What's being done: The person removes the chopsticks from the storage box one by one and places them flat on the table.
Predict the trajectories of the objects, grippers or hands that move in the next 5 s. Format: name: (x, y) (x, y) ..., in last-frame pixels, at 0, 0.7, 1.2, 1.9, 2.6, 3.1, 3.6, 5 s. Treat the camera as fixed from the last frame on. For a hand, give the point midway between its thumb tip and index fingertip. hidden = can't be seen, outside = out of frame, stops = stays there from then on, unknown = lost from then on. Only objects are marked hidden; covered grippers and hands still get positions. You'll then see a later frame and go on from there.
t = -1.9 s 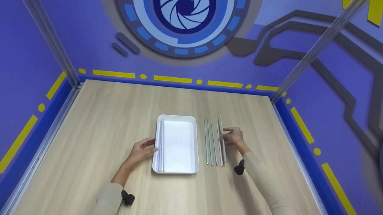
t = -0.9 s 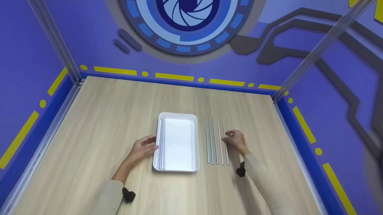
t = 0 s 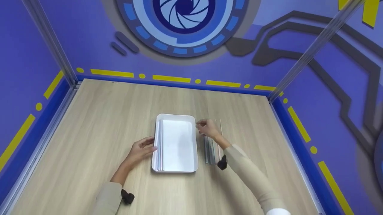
pale green chopstick: (162, 145) (162, 145) (163, 145) (171, 146) (176, 145) (184, 140) (193, 136) (230, 143)
right hand: (198, 127) (167, 137) (166, 139) (172, 141) (175, 137) (183, 132) (193, 130) (231, 137)

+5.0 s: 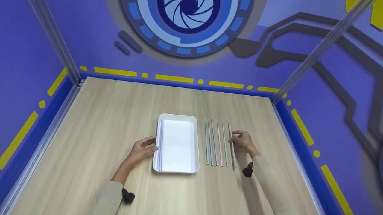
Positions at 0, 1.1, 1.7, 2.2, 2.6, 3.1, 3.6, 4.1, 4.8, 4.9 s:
pink chopstick: (162, 145) (162, 145) (162, 145) (162, 145) (162, 145) (162, 145) (166, 146) (172, 146) (174, 144) (175, 144)
right hand: (233, 138) (231, 138) (226, 135) (203, 130) (176, 136) (166, 141) (168, 141) (171, 141) (174, 137) (175, 137)

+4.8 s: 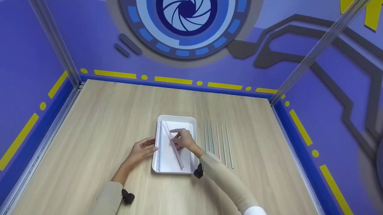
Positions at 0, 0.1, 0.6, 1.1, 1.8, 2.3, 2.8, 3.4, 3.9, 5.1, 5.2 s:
pink chopstick: (174, 145) (175, 145) (186, 138) (201, 137) (222, 140) (239, 143) (238, 147) (234, 146) stops
right hand: (173, 138) (174, 137) (185, 132) (201, 130) (224, 134) (240, 139) (238, 142) (234, 142) (234, 140) (167, 141) (165, 142)

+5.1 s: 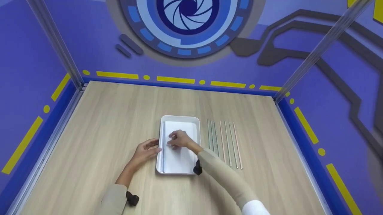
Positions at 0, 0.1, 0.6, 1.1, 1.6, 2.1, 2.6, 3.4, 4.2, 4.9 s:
light blue chopstick: (163, 147) (163, 147) (165, 147) (173, 147) (175, 146) (180, 146) (189, 142) (206, 139) (234, 138) (246, 144)
right hand: (171, 142) (168, 142) (168, 144) (173, 144) (175, 144) (181, 142) (189, 139) (207, 135) (235, 134) (248, 140)

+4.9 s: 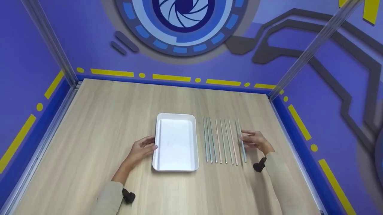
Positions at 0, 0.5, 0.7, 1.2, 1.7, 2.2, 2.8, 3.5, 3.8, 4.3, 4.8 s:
lavender chopstick: (159, 145) (159, 145) (159, 145) (159, 145) (159, 145) (159, 145) (159, 145) (159, 145) (159, 144) (171, 145) (176, 143)
right hand: (243, 137) (241, 141) (240, 141) (240, 140) (239, 135) (216, 130) (177, 138) (162, 142) (163, 142) (170, 143) (175, 141)

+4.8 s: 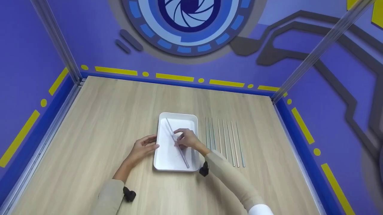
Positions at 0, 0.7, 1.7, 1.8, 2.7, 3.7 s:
lavender chopstick: (178, 143) (189, 141) (224, 140) (229, 140) (246, 145) (246, 145)
right hand: (177, 140) (189, 135) (226, 135) (230, 135) (247, 141) (246, 142)

